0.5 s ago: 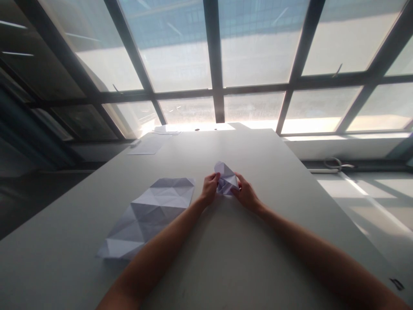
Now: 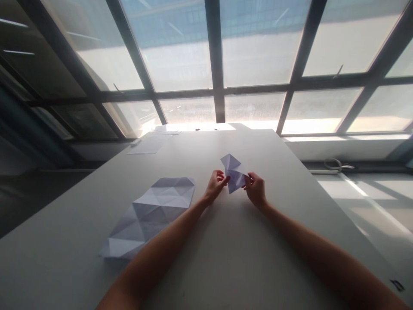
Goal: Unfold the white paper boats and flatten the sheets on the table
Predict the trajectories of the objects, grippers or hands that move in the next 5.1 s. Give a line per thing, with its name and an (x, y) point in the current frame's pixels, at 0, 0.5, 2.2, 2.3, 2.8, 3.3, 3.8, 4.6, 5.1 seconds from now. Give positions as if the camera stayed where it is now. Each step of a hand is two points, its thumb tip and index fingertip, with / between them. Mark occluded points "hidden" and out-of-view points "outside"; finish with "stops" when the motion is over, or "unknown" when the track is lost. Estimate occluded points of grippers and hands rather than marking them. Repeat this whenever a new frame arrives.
white paper boat (creased sheet): (233, 175) (235, 176) (231, 184) (230, 184) (230, 187) (234, 189) (232, 189) (235, 191) (236, 173)
left hand: (230, 177)/(225, 173) (235, 182)/(231, 185) (224, 178)/(225, 170) (227, 181)/(228, 174) (229, 181)/(229, 181) (231, 183)/(233, 180) (231, 184)/(234, 180) (236, 186)/(237, 181) (225, 174)/(225, 172)
right hand: (244, 175)/(242, 179) (246, 175)/(244, 178) (243, 179)/(245, 187) (241, 179)/(243, 186) (240, 177)/(239, 179) (248, 170)/(247, 180) (238, 180)/(236, 181) (243, 172)/(241, 179) (264, 163)/(263, 167)

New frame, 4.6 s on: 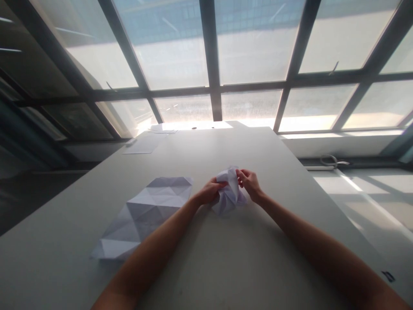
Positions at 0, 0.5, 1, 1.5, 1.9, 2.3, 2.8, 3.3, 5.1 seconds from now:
white paper boat (creased sheet): (229, 189) (230, 172) (227, 174) (232, 171) (231, 168) (241, 174) (247, 198) (234, 194) (231, 195)
left hand: (230, 185)/(232, 180) (220, 173)/(220, 171) (221, 173)/(222, 173) (221, 173)/(223, 173) (217, 170)/(215, 165) (219, 172)/(214, 163) (229, 182)/(236, 176) (236, 195)/(236, 182) (220, 173)/(218, 164)
right hand: (237, 171)/(236, 178) (258, 161)/(257, 164) (242, 175)/(244, 179) (248, 170)/(248, 175) (253, 165)/(254, 169) (264, 163)/(265, 170) (257, 171)/(258, 173) (235, 184)/(237, 175) (228, 194)/(228, 180)

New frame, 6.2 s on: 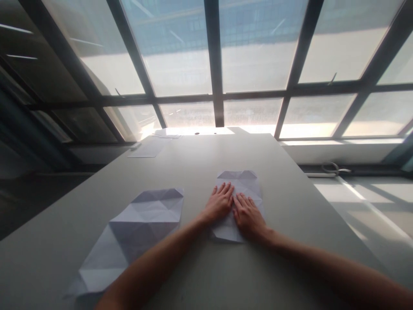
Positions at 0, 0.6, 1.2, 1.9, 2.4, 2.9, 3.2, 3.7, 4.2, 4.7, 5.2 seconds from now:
left hand: (232, 197)/(234, 187) (236, 201)/(237, 189) (237, 202)/(236, 188) (238, 201)/(234, 186) (237, 200)/(233, 186) (234, 198)/(228, 184) (236, 201)/(234, 187) (239, 202)/(238, 188) (238, 202)/(242, 191) (240, 205)/(241, 188) (236, 199)/(235, 185)
right hand: (235, 210)/(234, 195) (239, 204)/(237, 190) (244, 178)/(247, 169) (230, 176)/(225, 168) (245, 178)/(246, 170) (247, 195)/(247, 183) (246, 193)/(247, 182) (243, 197)/(241, 184) unknown

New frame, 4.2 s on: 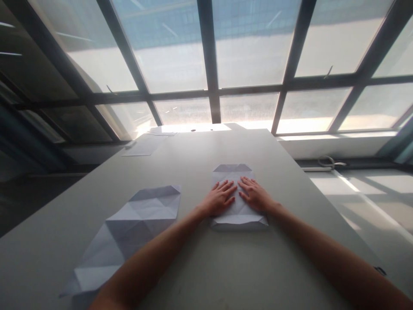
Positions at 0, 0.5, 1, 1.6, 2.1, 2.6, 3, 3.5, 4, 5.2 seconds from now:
white paper boat (creased sheet): (236, 195) (236, 195) (236, 196) (236, 195) (236, 194) (235, 193) (234, 189) (236, 189) (236, 187) (231, 185)
left hand: (235, 199)/(238, 187) (236, 201)/(237, 185) (233, 195)/(231, 182) (234, 197)/(230, 181) (235, 197)/(233, 184) (227, 190)/(230, 191) (225, 187)/(227, 186) (222, 180)/(216, 170) (222, 178)/(219, 186) (215, 180)/(214, 169)

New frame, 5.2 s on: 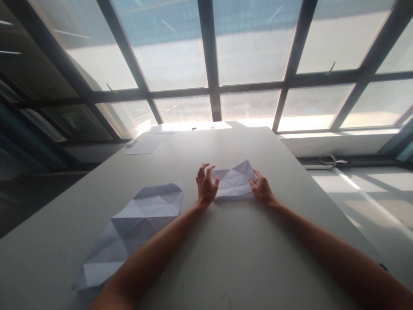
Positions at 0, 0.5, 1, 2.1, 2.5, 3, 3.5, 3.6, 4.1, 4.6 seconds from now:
white paper boat (creased sheet): (233, 183) (235, 189) (238, 193) (239, 196) (240, 196) (240, 195) (240, 196) (240, 196) (242, 195) (244, 195)
left hand: (216, 177)/(215, 166) (236, 196)/(234, 181) (242, 200)/(241, 183) stops
right hand: (250, 178)/(251, 168) (248, 188)/(249, 171) (240, 193)/(238, 180) (241, 194)/(238, 181) (239, 194)/(238, 180) (245, 189)/(244, 178) (239, 193)/(237, 180) (238, 194)/(237, 180) (248, 184)/(251, 175) (264, 176)/(258, 165)

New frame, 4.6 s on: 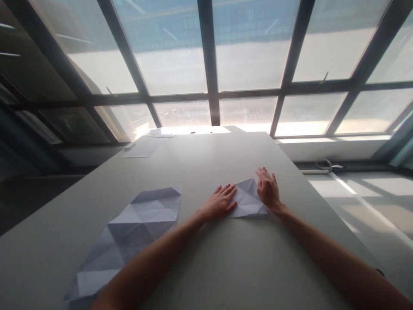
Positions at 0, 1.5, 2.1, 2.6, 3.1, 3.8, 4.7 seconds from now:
right hand: (262, 180)/(256, 169) (241, 194)/(240, 183) (235, 197)/(235, 184) (237, 196)/(236, 184) (242, 193)/(245, 181) (238, 198)/(236, 184) (244, 193)/(248, 181)

